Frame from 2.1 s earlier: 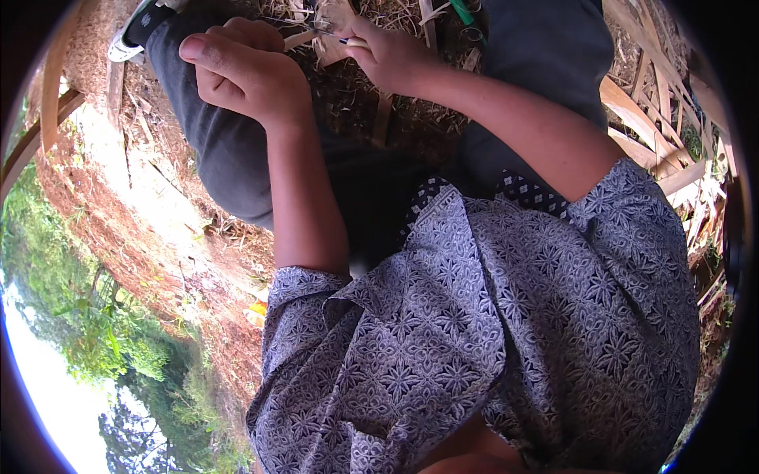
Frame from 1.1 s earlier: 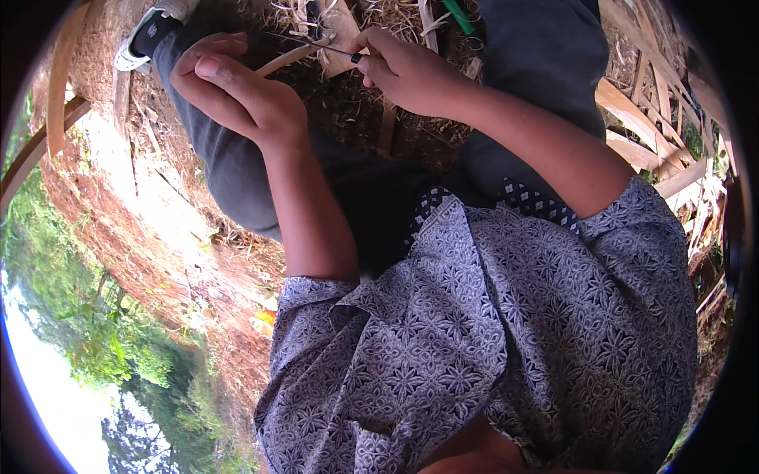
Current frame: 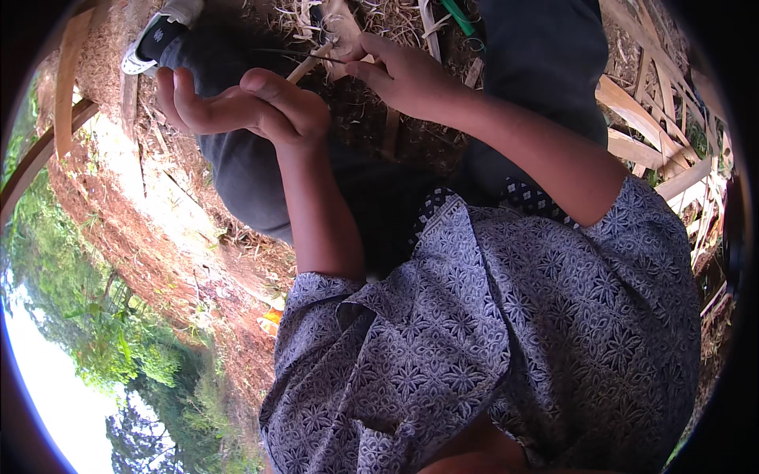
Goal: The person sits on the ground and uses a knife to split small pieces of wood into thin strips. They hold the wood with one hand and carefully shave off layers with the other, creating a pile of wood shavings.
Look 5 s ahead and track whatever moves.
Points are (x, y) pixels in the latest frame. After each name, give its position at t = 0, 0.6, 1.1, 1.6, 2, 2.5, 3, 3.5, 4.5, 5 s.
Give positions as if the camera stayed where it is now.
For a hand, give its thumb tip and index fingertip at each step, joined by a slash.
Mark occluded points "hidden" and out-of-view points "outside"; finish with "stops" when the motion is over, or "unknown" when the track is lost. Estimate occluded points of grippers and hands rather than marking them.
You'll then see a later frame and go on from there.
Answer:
small carving knife: (325, 58) (332, 53) (347, 45) (326, 59) (341, 42) (329, 59) (334, 44) (327, 51) (350, 54) (345, 33)
thin wooden stick: (304, 68) (298, 68) (309, 58) (319, 60) (318, 56) (319, 61) (314, 60) (308, 68) stops
left hand: (248, 73)/(173, 73) (248, 69)/(174, 70) (232, 83)/(234, 48) (246, 118)/(294, 71) (226, 121)/(279, 72) (237, 126)/(295, 89) (209, 122)/(263, 83) (218, 110)/(272, 79) (370, 92)/(384, 94) (402, 80)/(400, 83)
right hand: (355, 68)/(358, 62) (353, 62)/(359, 58) (370, 47)/(375, 49) (344, 58)/(366, 55) (347, 44)/(370, 46) (343, 60)/(377, 50) (341, 46)/(366, 41) (343, 54)/(374, 47) (366, 54)/(396, 47) (360, 34)/(388, 30)

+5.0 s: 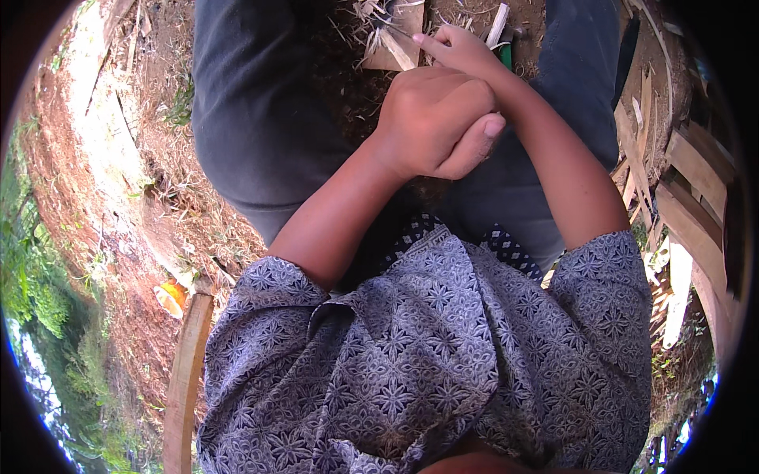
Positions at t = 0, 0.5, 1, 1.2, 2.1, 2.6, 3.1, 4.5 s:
small carving knife: (397, 30) (405, 36) (413, 17) (457, 46) (415, 35) (417, 61) (408, 56) (396, 40)
thin wooden stick: (398, 52) (387, 60) (383, 58) (398, 66) (407, 65) (416, 71) (417, 74) (394, 51)
left hand: (494, 118)/(477, 115) (497, 105)/(479, 106) (518, 140)/(483, 120) (530, 153)/(500, 128) (539, 157)/(501, 144) (525, 171)/(486, 161) (521, 173)/(482, 162) (363, 36)/(358, 23)
right hand: (413, 39)/(435, 49) (421, 42)/(449, 42) (427, 27)/(457, 38) (451, 45)/(471, 48) (428, 36)/(456, 33) (432, 62)/(469, 55) (424, 56)/(457, 47) (407, 71)/(406, 44)

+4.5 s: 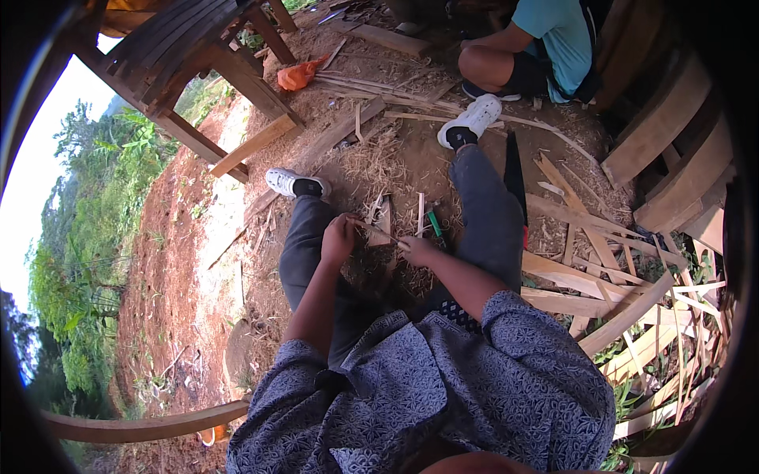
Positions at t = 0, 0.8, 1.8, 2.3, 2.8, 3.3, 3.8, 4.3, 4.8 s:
small carving knife: (391, 238) (374, 230) (374, 239) (364, 232) (376, 234) (378, 238) (379, 236) (385, 239) (393, 242)
left hand: (353, 219)/(353, 217) (346, 220)/(348, 219) (349, 235)/(352, 234) (356, 231)/(359, 227) stops
right hand: (400, 253)/(399, 241) (389, 249)/(386, 231) (389, 252)/(388, 246) (389, 251)/(390, 244) (389, 249)/(390, 242) (394, 251)/(395, 244) stops

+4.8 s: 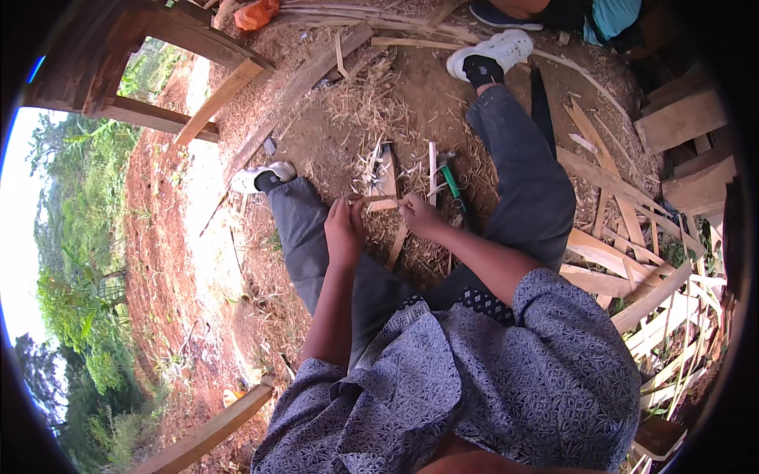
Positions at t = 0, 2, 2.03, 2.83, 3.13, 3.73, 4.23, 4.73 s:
thin wooden stick: (374, 199) (359, 199) (360, 199) (356, 201) (367, 201) (372, 199) (371, 198) (377, 195)
left hand: (358, 201)/(357, 197) (344, 200)/(341, 200) (345, 199)/(340, 200) (329, 210)/(329, 209) (343, 212)/(340, 214) (350, 210)/(348, 213) (356, 213)/(346, 214) (350, 206)/(351, 207)
right hand: (400, 209)/(401, 204) (414, 220)/(415, 207) (412, 221)/(413, 209) (398, 210)/(402, 203) (401, 212)/(403, 207) (397, 217)/(397, 211) (388, 208)/(389, 201) (408, 209)/(407, 201)

